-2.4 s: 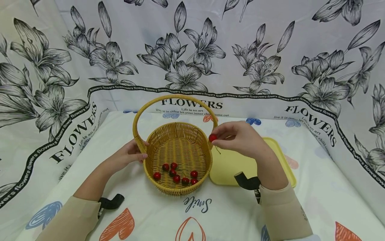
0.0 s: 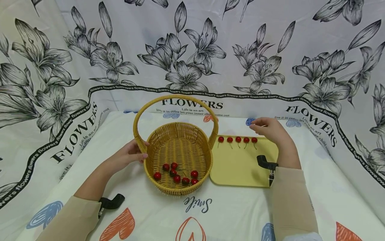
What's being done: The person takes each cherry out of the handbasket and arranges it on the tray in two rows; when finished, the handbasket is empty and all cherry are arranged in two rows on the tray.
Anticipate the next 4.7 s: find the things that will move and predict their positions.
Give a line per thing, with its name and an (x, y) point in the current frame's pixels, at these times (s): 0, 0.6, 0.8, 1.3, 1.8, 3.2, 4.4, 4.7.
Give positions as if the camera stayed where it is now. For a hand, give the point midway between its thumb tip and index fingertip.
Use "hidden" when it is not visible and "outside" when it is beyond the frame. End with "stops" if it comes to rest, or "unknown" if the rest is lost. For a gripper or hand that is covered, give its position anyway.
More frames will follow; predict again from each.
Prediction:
red cherry: (194, 174) (194, 174) (194, 174) (194, 174) hidden (235, 128) (265, 129) (265, 136)
right hand: (247, 125) (222, 141) (211, 154) (189, 170) (193, 173) (231, 129) (262, 129) (262, 137)

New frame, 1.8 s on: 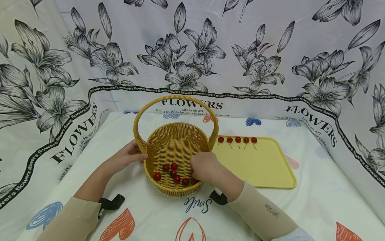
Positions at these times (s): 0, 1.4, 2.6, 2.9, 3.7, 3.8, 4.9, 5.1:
red cherry: hidden (234, 128) (265, 129) (265, 136) (263, 140) stops
right hand: (193, 174) (231, 129) (262, 129) (262, 137) (263, 134) (262, 129) (211, 143) (199, 154)

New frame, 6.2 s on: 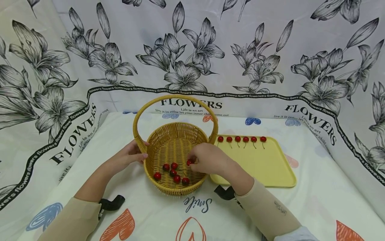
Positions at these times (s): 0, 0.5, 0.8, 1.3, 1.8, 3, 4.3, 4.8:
red cherry: (189, 162) (205, 142) (223, 134) (217, 143) (214, 148) stops
red cherry: (173, 173) (173, 173) (173, 173) (173, 173) (173, 173) (173, 173) (174, 172) (179, 161)
right hand: (185, 165) (201, 144) (219, 135) (213, 145) (207, 148) (210, 147) (172, 176) (171, 165)

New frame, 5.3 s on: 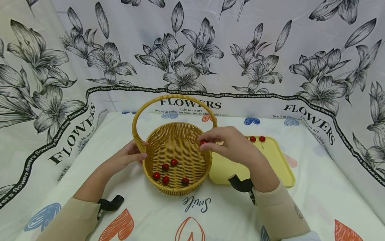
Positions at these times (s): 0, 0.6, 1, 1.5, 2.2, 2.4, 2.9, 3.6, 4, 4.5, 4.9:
red cherry: (204, 143) (225, 136) (220, 146) stops
red cherry: (185, 181) (185, 181) (185, 181) (185, 181) (185, 181) (185, 181) (185, 181) (185, 181) (187, 159) (208, 146) (230, 134)
right hand: (196, 146) (220, 139) (215, 148) (216, 147) (216, 140) (208, 147) (184, 171) (180, 183) (179, 162) (200, 151) (222, 137)

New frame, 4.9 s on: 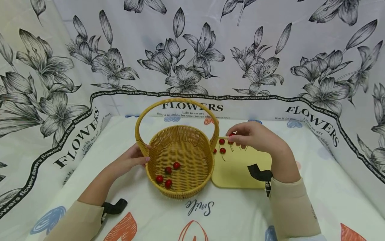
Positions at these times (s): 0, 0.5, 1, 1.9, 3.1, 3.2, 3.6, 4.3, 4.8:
red cherry: (232, 136) (235, 144) (232, 150) stops
red cherry: (176, 165) (176, 165) (176, 165) (176, 165) hidden hidden hidden (231, 134) (239, 141)
right hand: (224, 139) (233, 147) (228, 153) (230, 148) (177, 171) (177, 169) (184, 159) (224, 136) (234, 143)

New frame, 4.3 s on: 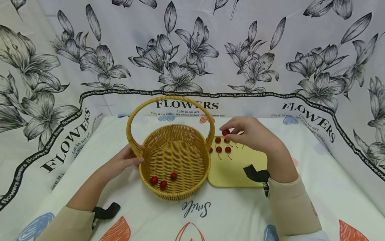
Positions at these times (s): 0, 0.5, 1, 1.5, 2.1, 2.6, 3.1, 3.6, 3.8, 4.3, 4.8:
red cherry: (226, 133) (235, 139) (235, 147) stops
red cherry: (173, 176) (173, 176) (173, 176) (173, 176) (173, 176) (173, 176) (176, 169) (178, 161) (189, 152) (226, 138) (242, 139)
right hand: (220, 135) (230, 141) (232, 149) (233, 145) (210, 159) (172, 176) (173, 179) (172, 163) (183, 155) (221, 139) (238, 141)

